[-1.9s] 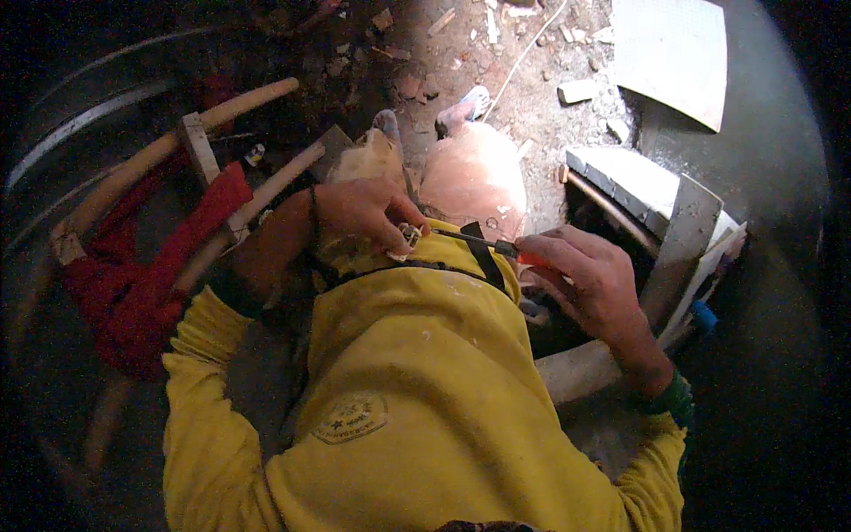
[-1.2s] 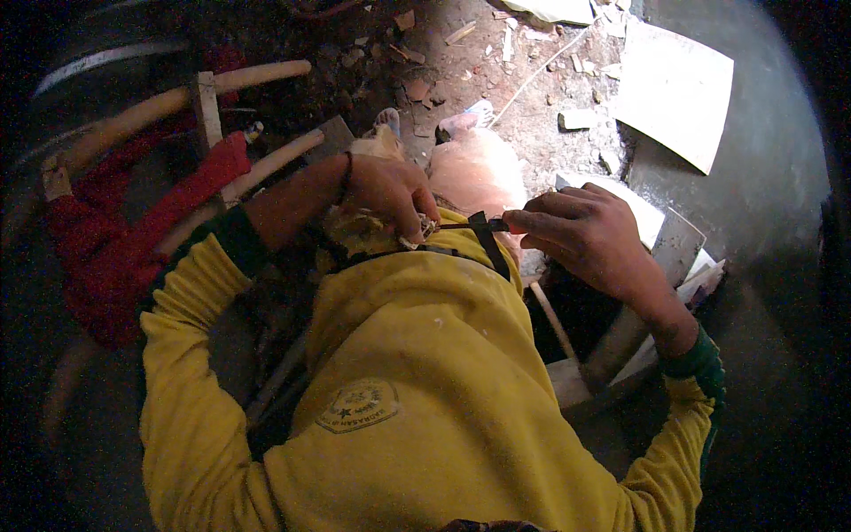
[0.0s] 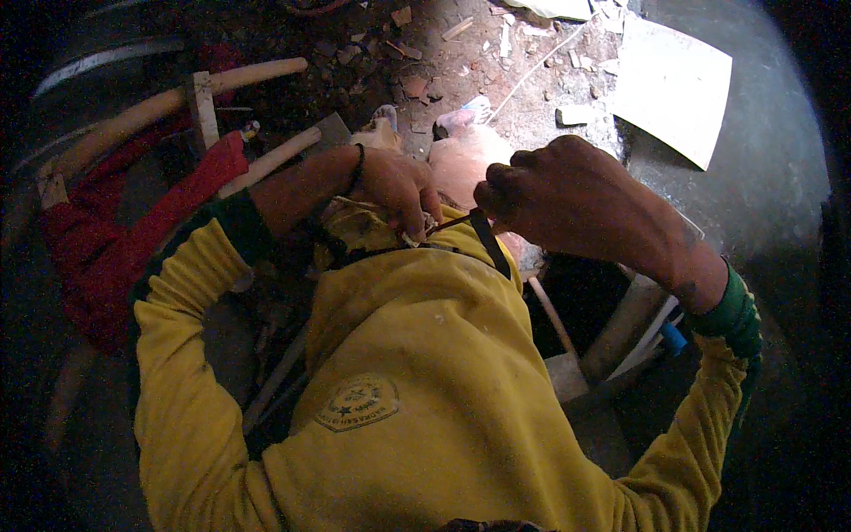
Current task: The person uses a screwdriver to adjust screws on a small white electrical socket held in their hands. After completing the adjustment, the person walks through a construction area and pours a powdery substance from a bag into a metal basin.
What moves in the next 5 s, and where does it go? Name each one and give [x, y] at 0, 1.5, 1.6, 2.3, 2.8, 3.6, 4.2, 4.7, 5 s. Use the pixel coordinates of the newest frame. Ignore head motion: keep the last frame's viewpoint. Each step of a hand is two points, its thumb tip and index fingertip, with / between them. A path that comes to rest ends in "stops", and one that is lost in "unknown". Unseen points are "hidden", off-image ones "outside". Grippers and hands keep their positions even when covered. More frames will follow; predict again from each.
red-handled screwdriver: [471, 217] [437, 192] [438, 189] [444, 178] [454, 186] stops
small white electrical plug on a cord: [423, 229] [412, 212] [415, 207] [426, 196] [427, 208] stops
left hand: [415, 243]/[433, 236] [396, 206]/[404, 192] [404, 195]/[411, 188] [394, 211]/[409, 196] [392, 233]/[407, 216] [403, 238]/[409, 226] [402, 226]/[405, 217] stops
right hand: [514, 212]/[513, 200] [424, 224]/[424, 185] [424, 223]/[424, 188] [418, 216]/[420, 183] [424, 227]/[420, 193] [421, 233]/[418, 197] stops

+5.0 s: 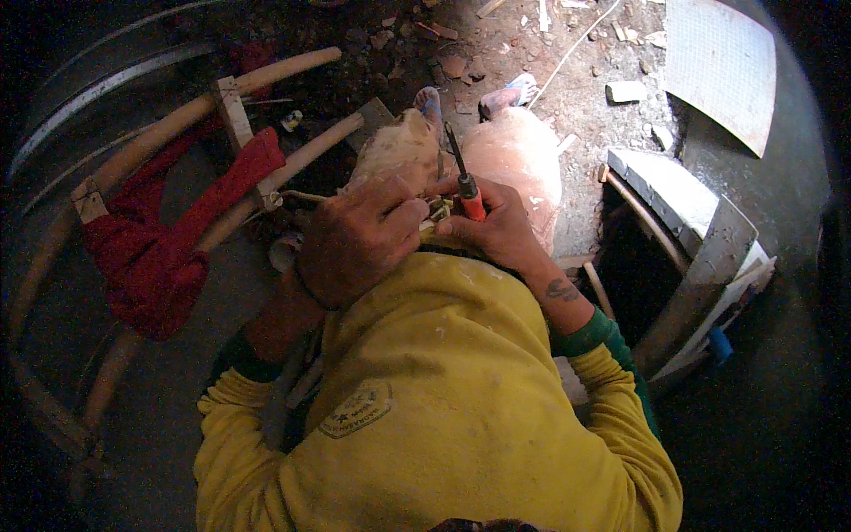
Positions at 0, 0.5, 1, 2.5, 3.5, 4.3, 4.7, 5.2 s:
red-handled screwdriver: [467, 185] [467, 186] [472, 186] [523, 216] [508, 229] [480, 228] [475, 221] [468, 226]
small white electrical plug on a cord: [439, 209] [440, 208] [444, 208] [450, 229] [455, 228] stops
left hand: [412, 225]/[414, 213] [416, 222]/[409, 214] [425, 217]/[419, 210] [439, 236]/[432, 228] [444, 237]/[437, 230] stops
right hand: [436, 231]/[433, 193] [437, 228]/[436, 191] [438, 229]/[440, 193] [532, 243]/[532, 212] [557, 248]/[530, 223] [529, 218]/[532, 207] [528, 203]/[520, 187] [517, 213]/[507, 193]

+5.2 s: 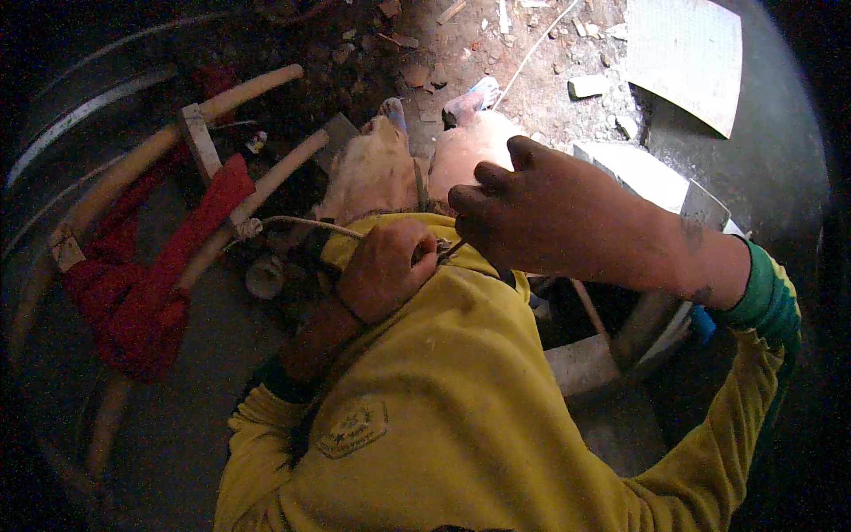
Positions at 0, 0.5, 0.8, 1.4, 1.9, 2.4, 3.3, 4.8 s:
red-handled screwdriver: [455, 247] [463, 246] [469, 249] [467, 252] [469, 253] [470, 256] [464, 244] [444, 245]
small white electrical plug on a cord: [441, 247] [441, 247] [444, 249] [445, 249] [447, 251] [447, 252] [446, 240] [421, 210]
left hand: [431, 254]/[424, 248] [431, 253]/[425, 248] [433, 260]/[426, 254] [435, 258]/[428, 251] [437, 258]/[430, 252] [439, 254]/[430, 250] [436, 246]/[431, 238] [405, 219]/[418, 203]
right hand: [502, 230]/[491, 212] [505, 231]/[490, 212] [512, 238]/[497, 214] [526, 246]/[508, 226] [520, 252]/[517, 234] [515, 250]/[509, 232] [508, 232]/[504, 218] [447, 232]/[424, 202]

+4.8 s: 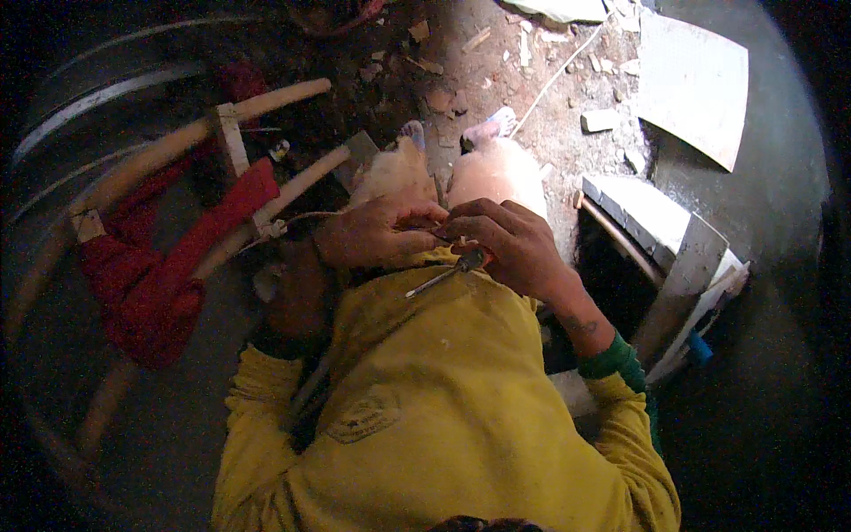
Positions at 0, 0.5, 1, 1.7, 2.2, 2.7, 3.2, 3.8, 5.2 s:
red-handled screwdriver: [467, 263] [541, 235] [635, 254] [656, 255] [678, 276] [692, 288] [679, 285] [671, 284] [600, 391]
small white electrical plug on a cord: [448, 231] [502, 230] [592, 246] [622, 243] [652, 266] [670, 275] [656, 273] [653, 266] [592, 336]
white plastic plug cover: [275, 229] [275, 229] [303, 223] [623, 266] [679, 307] [674, 299] [693, 310] [694, 301] [622, 354]
left hand: [435, 238]/[445, 224] [457, 246]/[470, 225] [306, 236]/[304, 211] [566, 247]/[589, 210] [620, 278]/[642, 248] [612, 261]/[637, 236] [622, 273]/[661, 246] [623, 270]/[658, 246] [587, 362]/[596, 328]
right hand: [469, 252]/[453, 224] [499, 253]/[502, 207] [580, 264]/[588, 225] [617, 263]/[628, 227] [644, 281]/[662, 252] [655, 287]/[678, 259] [647, 292]/[668, 267] [649, 284]/[663, 252] [590, 365]/[601, 344]

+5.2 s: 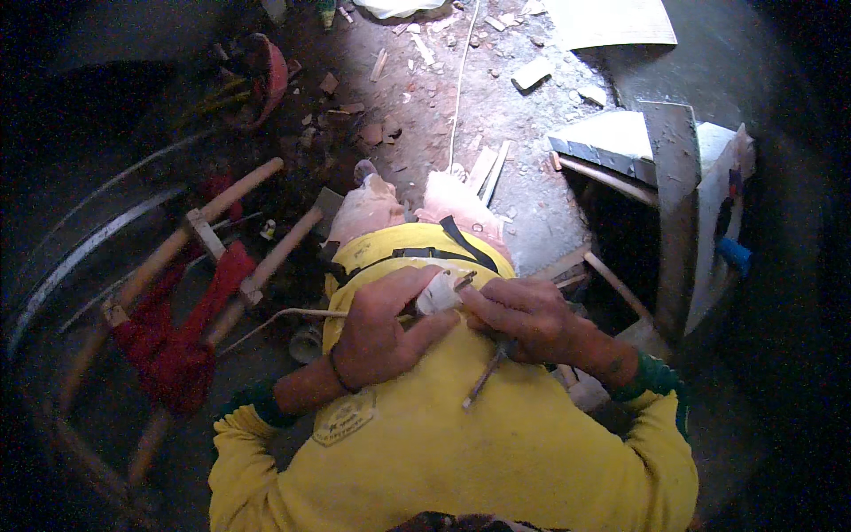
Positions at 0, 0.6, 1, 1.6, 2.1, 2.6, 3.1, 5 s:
red-handled screwdriver: [503, 352] [480, 260] [477, 321] [480, 273] [515, 211] [553, 294] [585, 248] hidden
small white electrical plug on a cord: [449, 289] [452, 300] [450, 313] [451, 280] [342, 191] [311, 193] hidden hidden
white plastic plug cover: [435, 295] [434, 301] [436, 314] [435, 282] [337, 194] [308, 198] hidden hidden
left hand: [451, 319]/[445, 278] [436, 320]/[454, 294] [434, 337]/[455, 305] [441, 306]/[448, 264] [346, 205]/[339, 176] [306, 210]/[298, 203] [310, 204]/[305, 199] unknown
right hand: [483, 324]/[464, 294] [470, 306]/[461, 279] [477, 330]/[469, 305] [474, 293]/[465, 248] [504, 187]/[495, 186] [549, 280]/[550, 285] [582, 242]/[579, 244] [580, 3]/[577, 7]

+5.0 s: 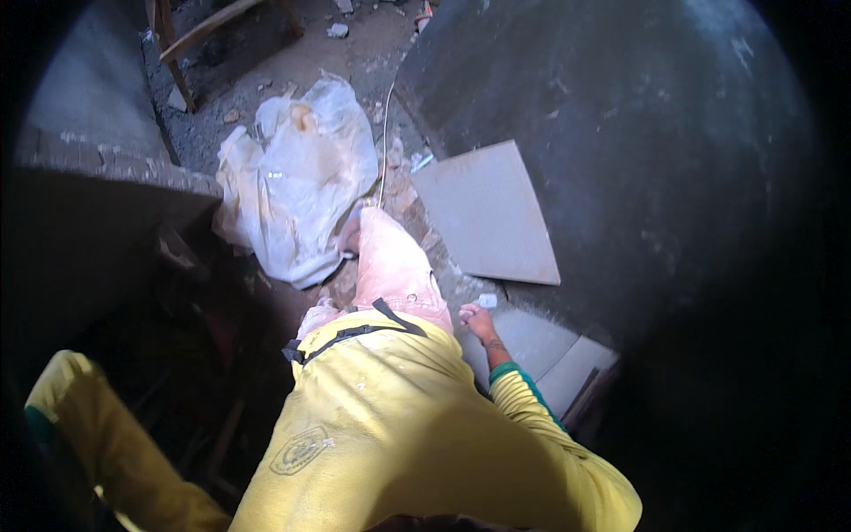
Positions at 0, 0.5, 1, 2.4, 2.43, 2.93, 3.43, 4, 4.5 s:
right hand: [461, 310]/[459, 306] [447, 151]/[446, 147] [402, 74]/[400, 78] outside outside outside outside outside outside

